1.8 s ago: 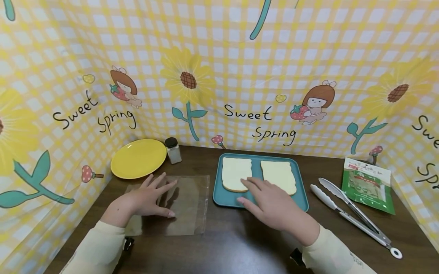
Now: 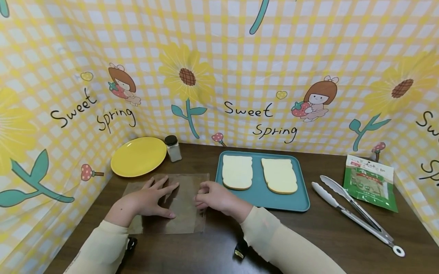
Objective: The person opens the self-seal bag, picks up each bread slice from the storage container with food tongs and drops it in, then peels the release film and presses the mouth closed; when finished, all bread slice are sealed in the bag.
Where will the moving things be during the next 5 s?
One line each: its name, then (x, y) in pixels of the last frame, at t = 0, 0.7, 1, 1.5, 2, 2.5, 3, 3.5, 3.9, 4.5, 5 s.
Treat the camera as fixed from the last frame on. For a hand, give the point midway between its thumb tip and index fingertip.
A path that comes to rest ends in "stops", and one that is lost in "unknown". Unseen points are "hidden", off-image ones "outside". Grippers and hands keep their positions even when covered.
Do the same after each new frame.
right hand: (190, 190) (188, 193) (189, 196) (188, 196) (190, 196) (187, 196) (181, 202) (184, 200) (183, 202) (185, 200) (185, 199)

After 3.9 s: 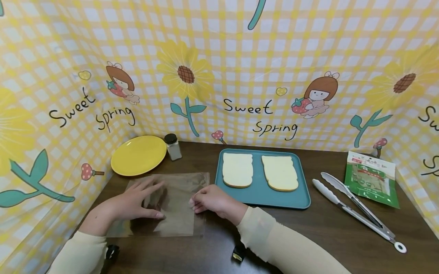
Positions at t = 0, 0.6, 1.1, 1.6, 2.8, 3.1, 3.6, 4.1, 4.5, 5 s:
left hand: (158, 196) (155, 195) (150, 195) (151, 194) (151, 199) (143, 205) (137, 199) (164, 196) (169, 191) (170, 189)

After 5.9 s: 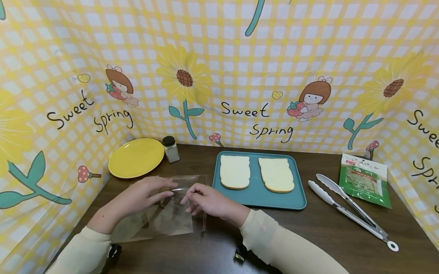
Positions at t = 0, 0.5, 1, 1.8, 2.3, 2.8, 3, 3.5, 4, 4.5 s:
left hand: (169, 189) (169, 191) (169, 190) (168, 187) (164, 188) (164, 188) (164, 187) (163, 187) (160, 188) (159, 187)
right hand: (180, 196) (181, 195) (181, 194) (216, 187) (235, 177) (259, 171) (270, 169) (296, 163) (319, 165) (332, 169)

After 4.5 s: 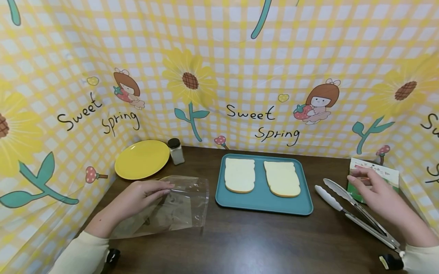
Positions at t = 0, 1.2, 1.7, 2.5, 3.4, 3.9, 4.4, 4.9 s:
white-tipped metal food tongs: (359, 215) (359, 215) (360, 215) (358, 213) (351, 192) (344, 183) (334, 181) (310, 191)
right hand: (340, 174) (340, 203) (338, 203) (335, 200) (330, 179) (322, 169) (312, 165) (289, 175)

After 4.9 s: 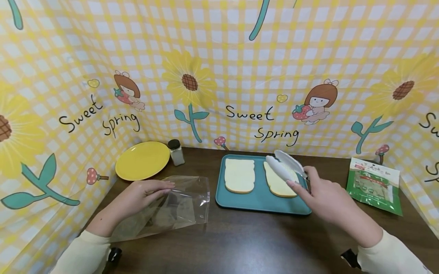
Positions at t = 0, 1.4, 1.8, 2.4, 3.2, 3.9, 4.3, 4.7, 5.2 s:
white-tipped metal food tongs: (307, 190) (279, 199) (274, 199) (268, 200) (270, 200) (272, 197) (264, 199) (266, 198) (271, 196)
right hand: (288, 175) (263, 194) (262, 199) (259, 202) (260, 201) (262, 197) (256, 201) (257, 200) (262, 198)

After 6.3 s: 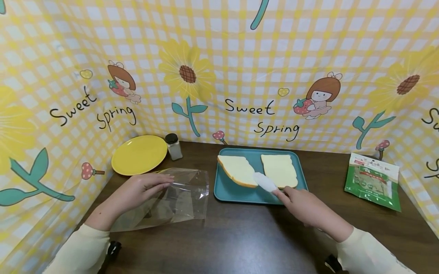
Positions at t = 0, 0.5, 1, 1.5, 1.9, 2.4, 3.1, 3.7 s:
white-tipped metal food tongs: (283, 195) (283, 198) (286, 202) (281, 211) (277, 215) (270, 213) (262, 206) (253, 200)
white bread slice: (237, 170) (232, 175) (229, 181) (224, 197) (218, 205) (212, 209) (205, 207) (199, 205)
right hand: (269, 197) (271, 203) (275, 207) (272, 216) (264, 219) (259, 217) (252, 208) (245, 203)

